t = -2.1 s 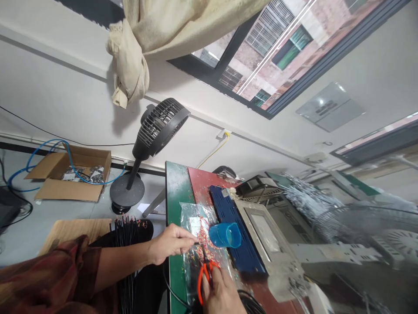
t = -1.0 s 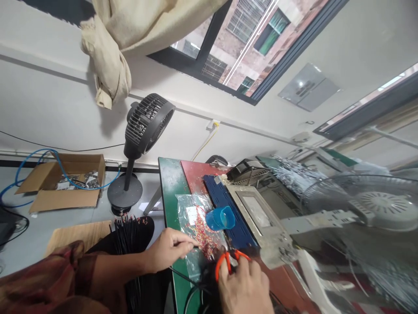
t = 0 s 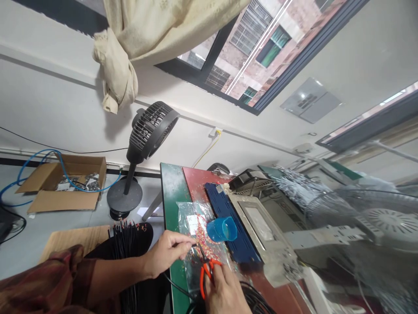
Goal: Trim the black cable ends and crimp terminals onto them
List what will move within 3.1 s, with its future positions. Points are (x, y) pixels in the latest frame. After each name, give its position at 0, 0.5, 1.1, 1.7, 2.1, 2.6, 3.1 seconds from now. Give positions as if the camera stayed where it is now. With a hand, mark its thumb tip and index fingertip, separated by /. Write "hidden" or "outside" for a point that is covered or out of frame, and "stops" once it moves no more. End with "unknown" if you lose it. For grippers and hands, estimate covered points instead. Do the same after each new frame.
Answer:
red-handled scissors: (207, 267) (205, 269) (218, 278) (221, 280) stops
left hand: (193, 245)/(197, 247) (192, 243)/(197, 244) (196, 252)/(198, 255) (199, 258)/(200, 264) stops
right hand: (210, 268)/(208, 267) (208, 266)/(205, 270) (203, 265)/(200, 260) (208, 261)/(207, 270) (206, 261)/(206, 267) (205, 267)/(206, 261) (205, 266)/(206, 262)

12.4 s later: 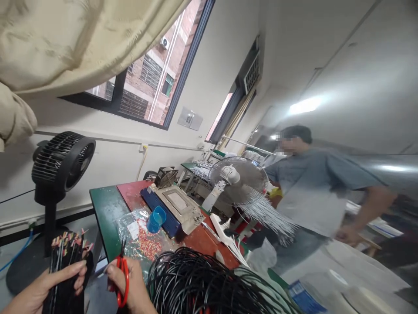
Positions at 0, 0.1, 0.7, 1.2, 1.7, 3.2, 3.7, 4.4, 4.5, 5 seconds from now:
red-handled scissors: (122, 276) (123, 276) (137, 272) (136, 274) (144, 263) hidden (145, 266) (151, 260) (151, 259) (141, 267)
bundle of black cables: hidden hidden (100, 273) (103, 271) (109, 260) (112, 255) (117, 252) (118, 257) (118, 256) (112, 252)
right hand: (109, 268)/(106, 274) (110, 271)/(105, 272) (121, 268)/(118, 271) (117, 288)/(118, 282) (130, 265)/(122, 276) unknown

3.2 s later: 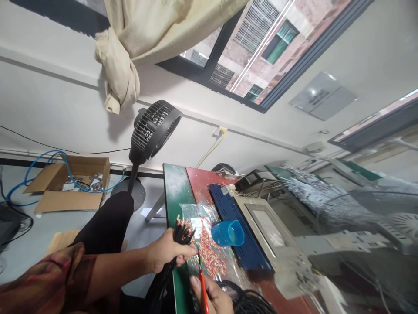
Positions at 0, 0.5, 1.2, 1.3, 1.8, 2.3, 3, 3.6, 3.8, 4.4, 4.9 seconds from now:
red-handled scissors: hidden (208, 283) (221, 290) (220, 288) (203, 282) (208, 284) (217, 287) (215, 286) (215, 286) (217, 286) (213, 288)
bundle of black cables: (176, 247) (181, 246) (184, 257) (184, 256) (177, 243) (182, 244) (184, 256) stops
left hand: (198, 252)/(191, 253) (202, 252)/(194, 251) (206, 276)/(199, 272) (205, 272)/(199, 269) (198, 248)/(192, 248) (201, 255)/(196, 251) (202, 275)/(198, 271) stops

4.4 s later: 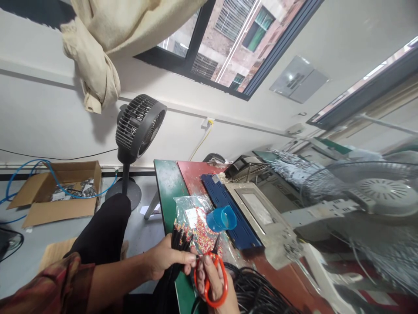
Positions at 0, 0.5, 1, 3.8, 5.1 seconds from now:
red-handled scissors: (213, 271) (210, 274) (209, 276) (244, 228) hidden
bundle of black cables: (179, 247) (178, 248) (178, 251) (165, 238) (171, 239)
single black cable: hidden hidden hidden (222, 255) (280, 252)
left hand: (197, 261)/(194, 259) (196, 261)/(195, 259) (195, 268)/(194, 269) (173, 241)/(179, 240) (181, 242)/(186, 241)
right hand: (205, 255)/(200, 274) (202, 258)/(196, 271) (202, 261)/(196, 273) (234, 221)/(238, 228) unknown

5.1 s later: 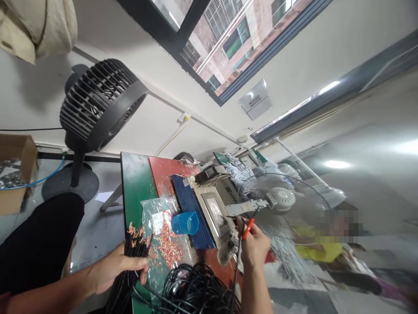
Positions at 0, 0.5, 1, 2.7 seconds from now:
single black cable: (236, 266) (229, 261) stops

